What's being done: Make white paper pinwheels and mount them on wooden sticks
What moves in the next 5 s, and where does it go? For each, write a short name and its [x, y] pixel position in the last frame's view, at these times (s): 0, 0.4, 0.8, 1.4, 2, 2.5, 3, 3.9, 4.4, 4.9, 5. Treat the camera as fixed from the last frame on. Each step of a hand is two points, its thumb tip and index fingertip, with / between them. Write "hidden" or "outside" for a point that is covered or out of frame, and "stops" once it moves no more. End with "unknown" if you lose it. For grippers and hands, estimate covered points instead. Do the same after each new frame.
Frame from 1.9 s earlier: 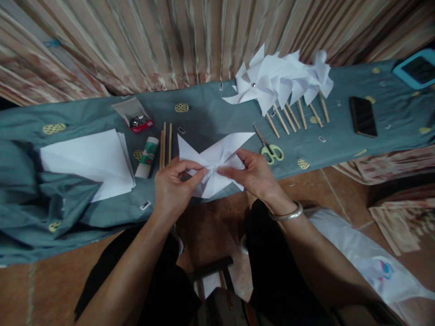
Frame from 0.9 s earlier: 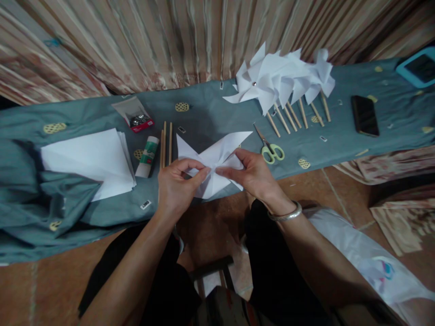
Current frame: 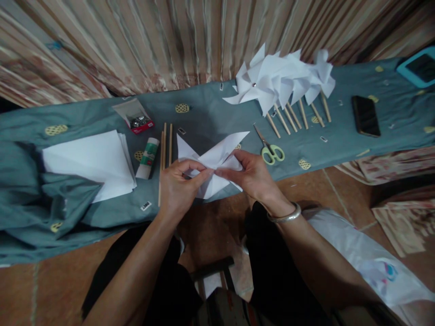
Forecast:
white paper pinwheel: [213, 169] [213, 169] [213, 170] [213, 170] [212, 167] [214, 166] [211, 165] [213, 168] [214, 167] [224, 163] [223, 163]
left hand: [209, 169]/[205, 171] [209, 169]/[205, 171] [208, 169]/[205, 172] [210, 169]/[206, 169] [209, 168]/[204, 167] [210, 170]/[207, 166] [203, 160]/[182, 136] [215, 170]/[207, 168] [216, 167]/[207, 165] [200, 176]/[195, 150] [204, 180]/[195, 149]
right hand: [216, 171]/[220, 167] [215, 172]/[219, 167] [212, 172]/[217, 168] [212, 172]/[219, 168] [212, 170]/[218, 168] [215, 168]/[219, 166] [218, 166]/[224, 165] [216, 169]/[221, 166] [218, 168]/[221, 163] [230, 164]/[235, 162] [231, 164]/[235, 162]

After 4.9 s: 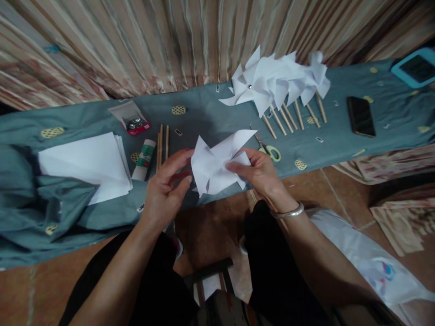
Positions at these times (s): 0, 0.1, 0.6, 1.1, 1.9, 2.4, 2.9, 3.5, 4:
left hand: [195, 177]/[190, 151] [199, 181]/[190, 150] [206, 177]/[208, 175] [212, 171]/[210, 172] [208, 170]/[206, 173] [208, 171]/[206, 174] [208, 172]/[206, 176] [212, 173]/[208, 169] [223, 176]/[215, 167]
right hand: [225, 165]/[230, 163] [226, 165]/[231, 163] [224, 168]/[227, 165] [224, 171]/[225, 166] [221, 172]/[225, 169] [219, 173]/[226, 170] [219, 173]/[225, 171] [218, 173]/[221, 167] [220, 169]/[225, 166]

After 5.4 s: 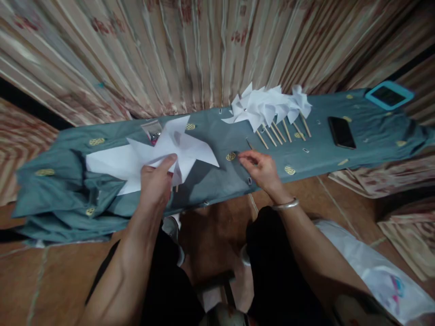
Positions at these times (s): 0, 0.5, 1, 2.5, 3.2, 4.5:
white paper pinwheel: [175, 154] [164, 160] [183, 177] [230, 166] [230, 170] [229, 172]
left hand: [180, 155]/[171, 154] [168, 163]/[159, 161] [185, 180]/[181, 175] [232, 170]/[231, 169] [233, 174]/[230, 174] [233, 175]/[229, 175]
right hand: [240, 160]/[237, 158] [218, 167]/[215, 167] [222, 168]/[216, 168] [239, 172]/[236, 161] [239, 173]/[237, 169] [239, 176]/[237, 171]

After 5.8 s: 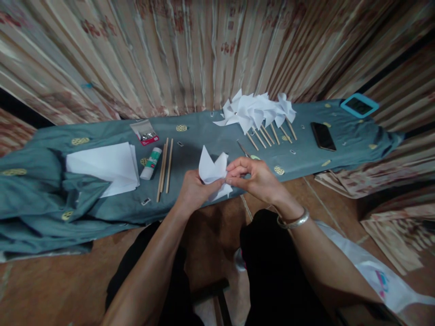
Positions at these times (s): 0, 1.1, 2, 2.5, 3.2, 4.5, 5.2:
white paper pinwheel: [217, 177] [210, 175] [208, 176] [208, 175] [207, 172] [133, 153] [94, 160]
silver thumbtack: [226, 179] [218, 177] [216, 179] hidden hidden [199, 155] hidden
left hand: [225, 181]/[222, 177] [218, 181]/[215, 177] [215, 182]/[214, 176] [212, 180]/[212, 179] [212, 174]/[211, 172] [136, 153]/[135, 156] [94, 160]/[93, 159]
right hand: [225, 182]/[227, 173] [216, 182]/[221, 171] [214, 181]/[221, 170] [215, 178]/[220, 170] [216, 177]/[214, 170] [198, 155]/[199, 156] [192, 150]/[187, 146]

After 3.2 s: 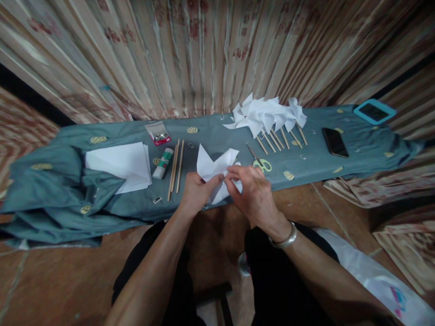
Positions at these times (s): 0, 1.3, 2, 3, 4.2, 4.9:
white paper pinwheel: [218, 173] [150, 152] [113, 157] [89, 158] [95, 157] [161, 153]
silver thumbtack: hidden hidden hidden hidden [156, 132] [202, 154]
left hand: [224, 176]/[222, 173] [153, 153]/[151, 155] [114, 158]/[112, 156] [91, 157]/[88, 158] [96, 157]/[93, 158] [161, 154]/[163, 155]
right hand: [228, 179]/[226, 171] [209, 156]/[209, 157] [202, 151]/[197, 147] [154, 135]/[157, 139] [157, 130]/[157, 135] [201, 153]/[205, 155]

